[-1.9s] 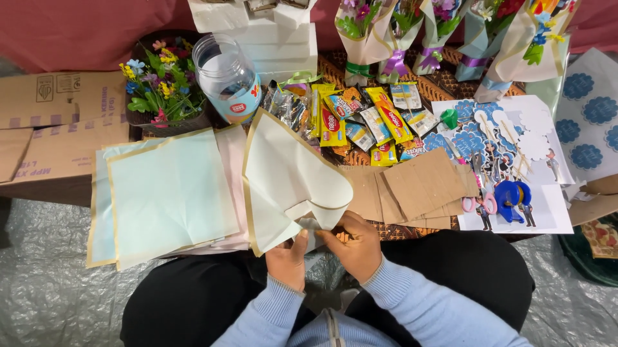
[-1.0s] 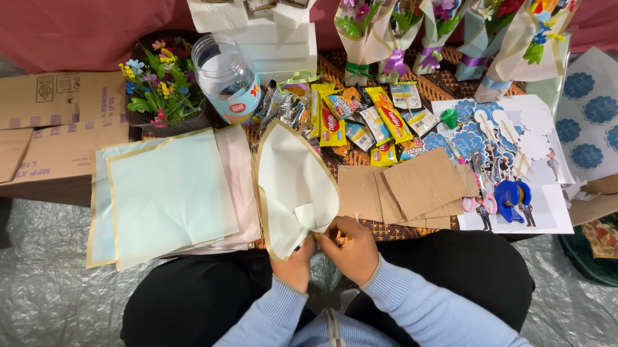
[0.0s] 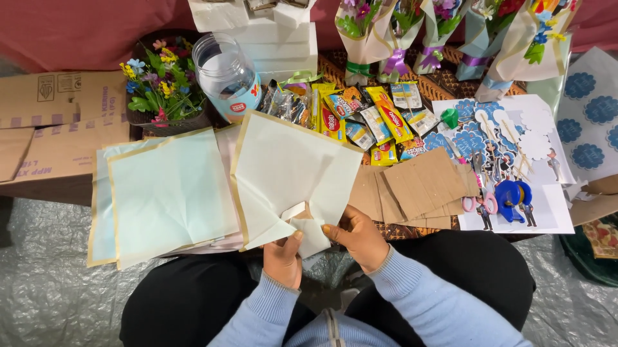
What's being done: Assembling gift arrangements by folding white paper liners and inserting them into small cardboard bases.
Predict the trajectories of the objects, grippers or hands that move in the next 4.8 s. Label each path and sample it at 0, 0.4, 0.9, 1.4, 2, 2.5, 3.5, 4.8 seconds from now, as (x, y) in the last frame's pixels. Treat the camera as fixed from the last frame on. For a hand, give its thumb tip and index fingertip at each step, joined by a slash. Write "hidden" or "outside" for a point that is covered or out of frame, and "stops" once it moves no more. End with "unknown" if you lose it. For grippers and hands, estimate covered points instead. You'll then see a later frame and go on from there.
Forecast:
gold-edged white paper wrapped around a small cardboard base: (293, 186) (295, 188) (287, 194) (293, 195) (299, 192) (301, 190) (348, 238) (348, 230)
left hand: (299, 238)/(293, 217) (305, 240)/(288, 215) (310, 236)/(295, 222) (310, 237)/(299, 222) (314, 238)/(309, 220) (313, 237)/(306, 220) (321, 271)/(314, 238) (318, 265)/(310, 240)
right hand: (325, 233)/(322, 211) (330, 228)/(329, 215) (323, 232)/(336, 236) (322, 237)/(330, 236) (323, 233)/(325, 237) (327, 229)/(324, 239) (371, 208)/(368, 187) (375, 198)/(374, 191)

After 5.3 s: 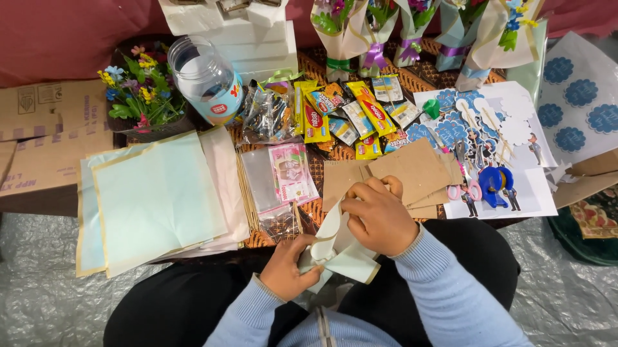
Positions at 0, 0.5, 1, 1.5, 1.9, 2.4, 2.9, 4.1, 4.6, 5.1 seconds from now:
gold-edged white paper wrapped around a small cardboard base: (338, 247) (309, 197) (305, 188) (307, 186) (306, 187) (305, 187) (301, 186) (282, 188) (308, 196) (322, 212)
left hand: (318, 269)/(318, 246) (302, 243)/(284, 215) (305, 242)/(286, 222) (305, 246)/(284, 219) (309, 244)/(290, 227) (309, 243)/(288, 224) (307, 243)/(285, 221) (295, 233)/(284, 221) (307, 247)/(296, 223) (309, 256)/(305, 227)
right hand: (354, 215)/(345, 211) (353, 210)/(356, 200) (294, 244)/(313, 231) (299, 233)/(314, 222) (307, 230)/(316, 228) (306, 229)/(314, 228) (304, 228)/(341, 188) (308, 231)/(308, 206) (335, 215)/(332, 193) (353, 198)/(358, 203)

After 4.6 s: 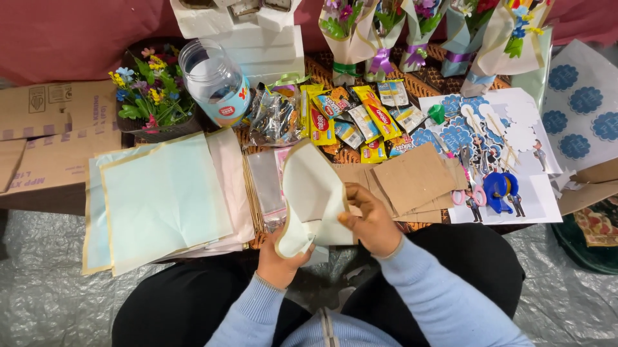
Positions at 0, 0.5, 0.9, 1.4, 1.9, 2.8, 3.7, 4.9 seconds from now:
gold-edged white paper wrapped around a small cardboard base: (313, 200) (326, 217) (339, 246) (345, 249) (353, 250) (351, 206) (337, 195) (332, 196)
left hand: (310, 251)/(300, 227) (313, 261)/(309, 231) (313, 274)/(317, 255) (327, 273)/(326, 253) (338, 264)/(330, 250) (338, 251)/(340, 233) (332, 243)/(323, 213) (324, 235)/(326, 226)
right hand: (339, 220)/(336, 198) (357, 203)/(361, 209) (352, 221)/(341, 190) (351, 291)/(333, 223) (331, 223)/(353, 220) (347, 255)/(342, 228) (346, 240)/(339, 227) (452, 186)/(452, 171)

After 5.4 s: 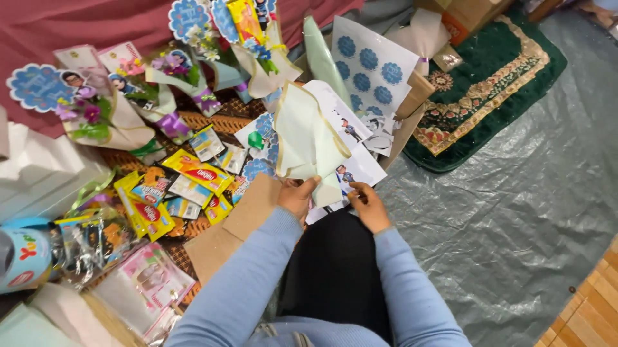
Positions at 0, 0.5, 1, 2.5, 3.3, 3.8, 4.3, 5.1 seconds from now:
gold-edged white paper wrapped around a small cardboard base: (309, 141) (331, 131) (338, 134) (340, 134) (308, 185) (283, 207) (247, 219) (202, 237)
left hand: (320, 181)/(309, 173) (343, 169)/(331, 157) (347, 177)/(332, 163) (350, 175)/(332, 160) (312, 239)/(297, 218) (280, 265)/(263, 244) (242, 284)/(229, 267) (217, 278)/(201, 270)
right hand: (350, 196)/(350, 186) (351, 196)/(351, 189) (351, 198)/(352, 196) (353, 203)/(357, 209) (313, 236)/(346, 186) (269, 268)/(297, 210) (240, 281)/(247, 247) outside/(204, 343)

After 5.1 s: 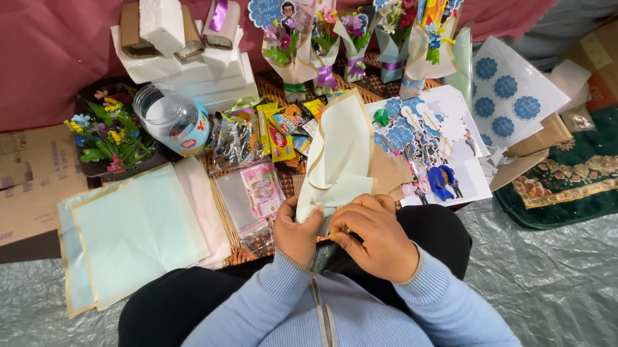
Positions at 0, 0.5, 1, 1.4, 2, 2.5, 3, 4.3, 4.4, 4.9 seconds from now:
gold-edged white paper wrapped around a small cardboard base: (338, 162) (336, 162) (336, 160) (339, 156) (335, 153) (321, 154) (324, 152) (323, 152) (328, 151) (331, 151)
right hand: (328, 234)/(334, 235) (338, 223)/(346, 223) (326, 217)/(341, 212) (321, 216)/(328, 216) (319, 207)/(327, 210) (336, 217)/(343, 224) (318, 217)/(329, 218) (324, 222)/(328, 219) (316, 222)/(323, 221) (315, 217)/(319, 218)

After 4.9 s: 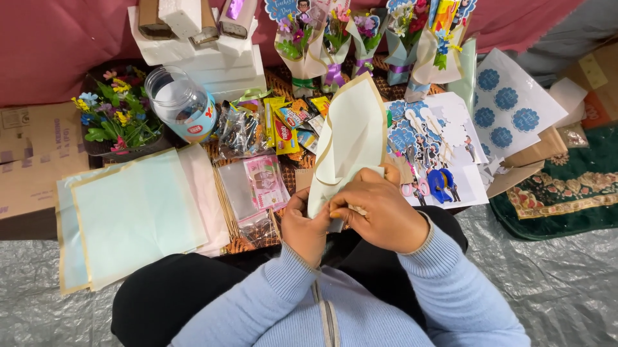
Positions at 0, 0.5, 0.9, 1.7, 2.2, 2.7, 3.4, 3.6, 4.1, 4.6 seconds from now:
gold-edged white paper wrapped around a small cardboard base: (348, 147) (350, 146) (352, 146) (352, 145) (351, 143) (348, 138) (345, 135) (343, 135) (342, 140) (335, 140)
right hand: (331, 209)/(335, 211) (332, 205)/(337, 207) (331, 201)/(337, 202) (332, 199)/(338, 203) (329, 198)/(337, 202) (330, 193)/(341, 201) (327, 195)/(344, 203) (327, 198)/(342, 201) (327, 196)/(341, 192) (341, 178)/(357, 184)

